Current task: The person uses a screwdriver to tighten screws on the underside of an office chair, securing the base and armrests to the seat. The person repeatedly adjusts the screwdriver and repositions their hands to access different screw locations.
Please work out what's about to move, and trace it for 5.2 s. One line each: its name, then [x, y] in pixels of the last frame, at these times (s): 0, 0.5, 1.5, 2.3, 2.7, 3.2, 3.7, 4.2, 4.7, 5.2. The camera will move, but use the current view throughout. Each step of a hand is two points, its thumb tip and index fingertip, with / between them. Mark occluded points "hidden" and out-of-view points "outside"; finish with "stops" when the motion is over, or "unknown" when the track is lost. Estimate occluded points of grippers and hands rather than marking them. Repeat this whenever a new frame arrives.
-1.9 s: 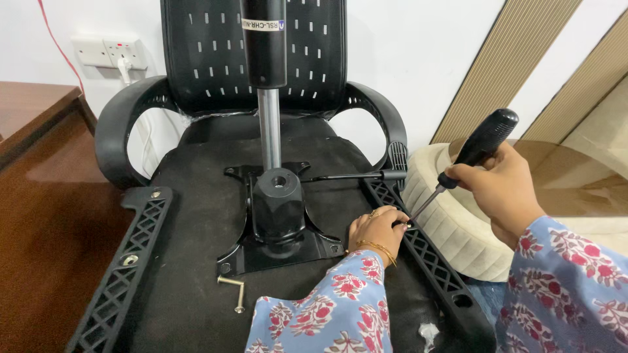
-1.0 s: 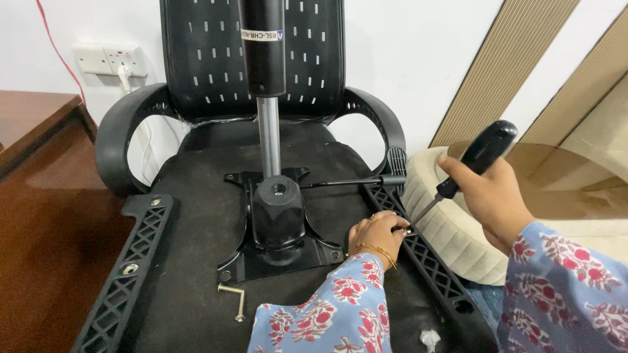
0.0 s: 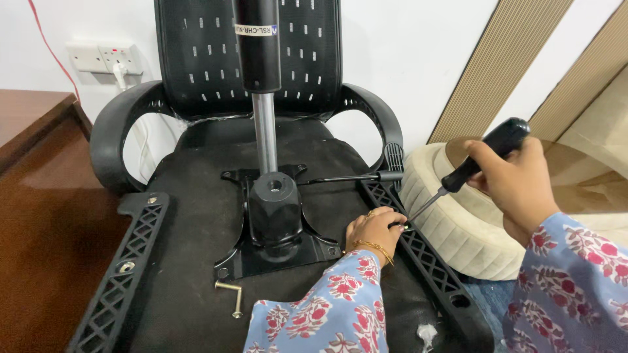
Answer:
black-handled screwdriver: [468, 170] [464, 168] [465, 168] [461, 169] [463, 169] [463, 168] [452, 168] [455, 158] [440, 156] [444, 157]
left hand: [401, 227]/[403, 222] [401, 227]/[404, 223] [403, 229]/[404, 225] [402, 229]/[403, 225] [402, 228]/[404, 223] [403, 228]/[403, 224] [396, 225]/[400, 203] [447, 174]/[443, 160] [442, 180]/[430, 165] [452, 180]/[438, 162]
right hand: [472, 144]/[490, 149] [466, 135]/[479, 140] [462, 140]/[480, 139] [453, 152]/[462, 151] [466, 159]/[474, 144] [463, 162]/[482, 148] [452, 152]/[465, 142] [444, 152]/[460, 146] [443, 146]/[449, 140] [455, 141]/[460, 130]

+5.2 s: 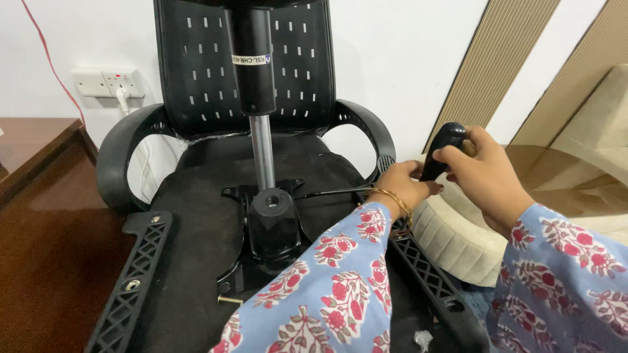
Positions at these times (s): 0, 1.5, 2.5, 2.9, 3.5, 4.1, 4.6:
black-handled screwdriver: [433, 167] [439, 173] [435, 170] [435, 171] [439, 176] [436, 168] [381, 236]
left hand: [443, 189]/[429, 172] [437, 201]/[422, 181] [442, 194]/[434, 171] [435, 193]/[424, 167] [439, 203]/[428, 177] [438, 192]/[424, 174] [359, 237]/[372, 223]
right hand: [442, 152]/[446, 141] [437, 160]/[450, 147] [446, 157]/[456, 135] [447, 156]/[452, 135] [436, 163]/[451, 148] [452, 156]/[454, 133] [423, 209]/[419, 218]

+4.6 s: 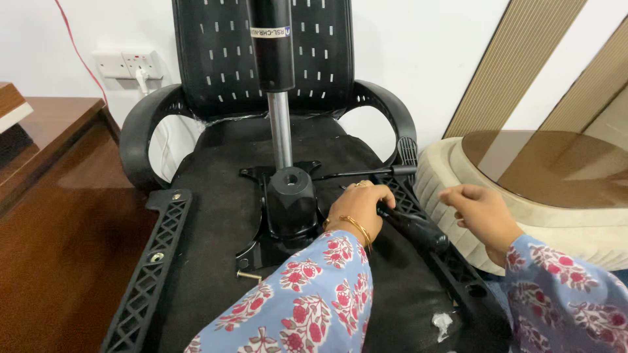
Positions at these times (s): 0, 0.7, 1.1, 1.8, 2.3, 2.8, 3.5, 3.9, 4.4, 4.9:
black-handled screwdriver: [397, 219] [398, 246] [399, 244] [398, 244] [398, 246] [395, 246] [400, 245] [396, 234] [425, 181] [428, 176]
left hand: [375, 219]/[389, 205] [399, 234]/[404, 228] [406, 233]/[402, 236] [406, 227]/[400, 234] [405, 226]/[399, 234] [404, 227]/[398, 235] [413, 237]/[402, 227] [398, 247]/[401, 226] [418, 190]/[425, 166] [445, 191]/[420, 150]
right hand: [443, 192]/[437, 202] [420, 217]/[430, 213] [423, 217]/[434, 219] [420, 216]/[435, 222] [422, 214]/[432, 214] [421, 213]/[441, 217] [416, 242]/[418, 244] [409, 245]/[416, 232] [435, 175]/[428, 180] [445, 170]/[438, 169]

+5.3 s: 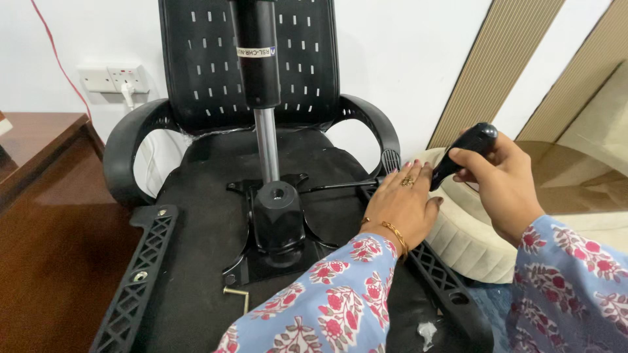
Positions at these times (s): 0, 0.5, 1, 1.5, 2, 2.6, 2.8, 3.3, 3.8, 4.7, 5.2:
black-handled screwdriver: [446, 167] [442, 171] [440, 171] [437, 169] [436, 171] [435, 173] [438, 171] [445, 176] [442, 172] [441, 178] [438, 173]
left hand: [442, 196]/[428, 161] [430, 196]/[427, 183] [433, 194]/[427, 175] [436, 183]/[428, 162] [440, 193]/[425, 173] [443, 195]/[425, 173] [440, 197]/[430, 179] [445, 201]/[431, 184] [438, 199]/[425, 186] [426, 197]/[423, 184] [438, 198]/[422, 182]
right hand: [460, 156]/[462, 140] [446, 157]/[449, 147] [446, 157]/[455, 146] [436, 152]/[459, 133] [437, 161]/[456, 139] [431, 178]/[447, 155] [437, 176]/[446, 155] [436, 179]/[443, 160] [439, 182]/[445, 159] [428, 180]/[434, 173] [434, 174]/[439, 166]

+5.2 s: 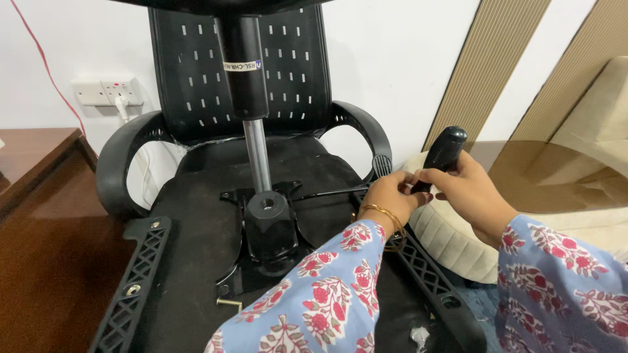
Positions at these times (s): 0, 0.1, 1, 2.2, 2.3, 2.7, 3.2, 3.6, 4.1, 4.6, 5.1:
black-handled screwdriver: [429, 176] [426, 174] [427, 177] [362, 202] [358, 210] [358, 234] stops
left hand: [429, 200]/[414, 184] [429, 198]/[412, 183] [430, 206]/[408, 184] [376, 212]/[365, 205] [373, 216]/[364, 212] [369, 234]/[360, 235] [367, 235]/[357, 233] [370, 236]/[363, 240] [370, 237]/[364, 244] [371, 238]/[363, 242] [374, 239]/[365, 250]
right hand: [424, 177]/[429, 169] [423, 177]/[430, 165] [417, 180]/[426, 172] [401, 232]/[405, 231] [399, 233]/[409, 234] [399, 234]/[408, 234] [403, 230]/[410, 233] [405, 231]/[415, 232] [397, 230]/[400, 229] [415, 236]/[406, 230] [385, 224]/[386, 227]

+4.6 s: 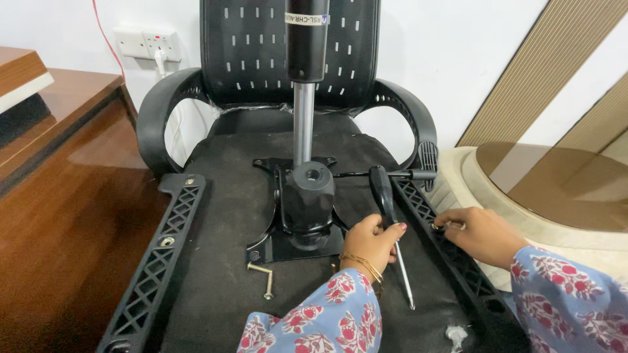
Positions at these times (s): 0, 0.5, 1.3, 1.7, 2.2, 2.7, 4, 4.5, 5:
black-handled screwdriver: [390, 224] [392, 223] [489, 156] [482, 163] [482, 167] [490, 170] [473, 163] [466, 161] [481, 169]
left hand: [404, 225]/[393, 229] [407, 227]/[394, 237] [470, 178]/[474, 159] [462, 184]/[465, 168] [488, 193]/[457, 180] [485, 194]/[467, 186] [477, 189]/[474, 175] [481, 190]/[462, 168] [478, 205]/[449, 188]
right hand: [449, 230]/[438, 223] [421, 213]/[420, 217] [484, 166]/[481, 161] [476, 172]/[475, 165] [468, 172]/[482, 162] [472, 174]/[476, 169] [466, 171]/[471, 162] [467, 153]/[469, 145] [476, 154]/[480, 156]

